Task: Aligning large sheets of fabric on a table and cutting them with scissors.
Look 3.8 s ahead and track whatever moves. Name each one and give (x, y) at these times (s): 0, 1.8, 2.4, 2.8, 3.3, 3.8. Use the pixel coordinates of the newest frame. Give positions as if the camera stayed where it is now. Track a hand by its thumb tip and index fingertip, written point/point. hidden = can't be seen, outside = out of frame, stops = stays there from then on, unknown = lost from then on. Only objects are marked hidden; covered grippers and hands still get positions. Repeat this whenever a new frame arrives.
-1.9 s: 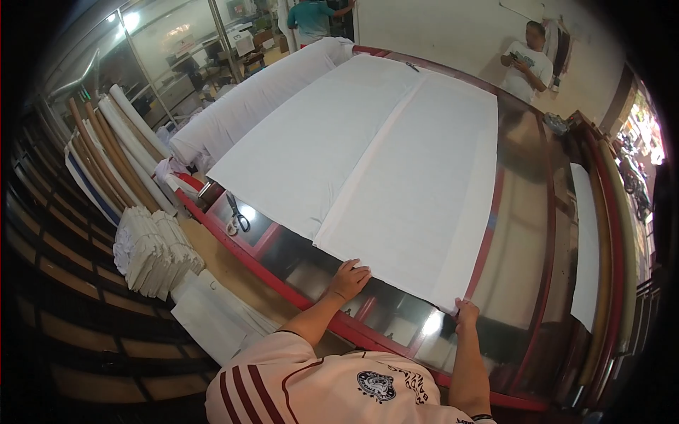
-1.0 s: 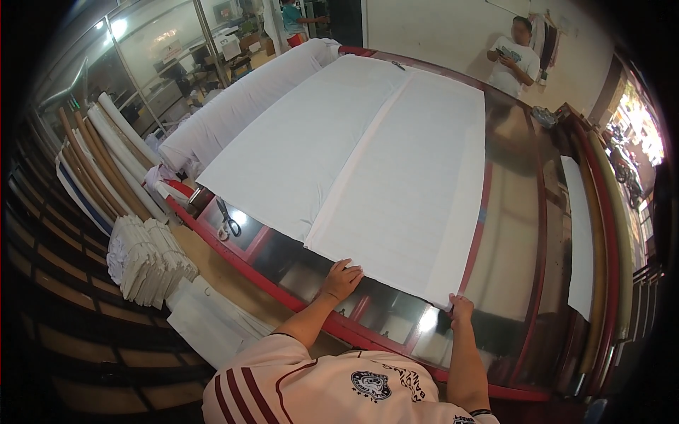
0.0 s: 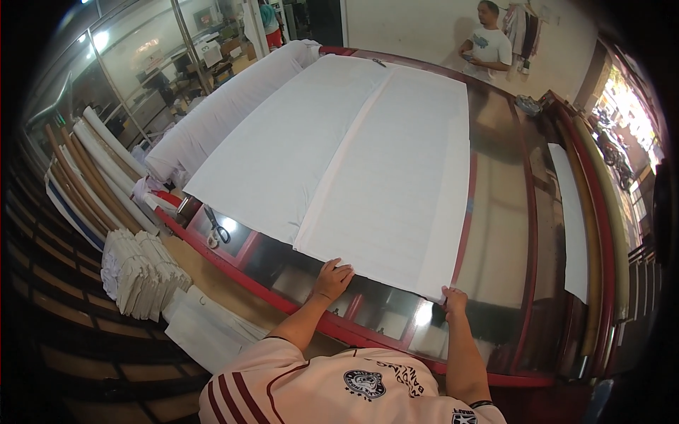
right hand: (444, 285)/(444, 290) (461, 344)/(483, 337) (462, 344)/(484, 337) unknown

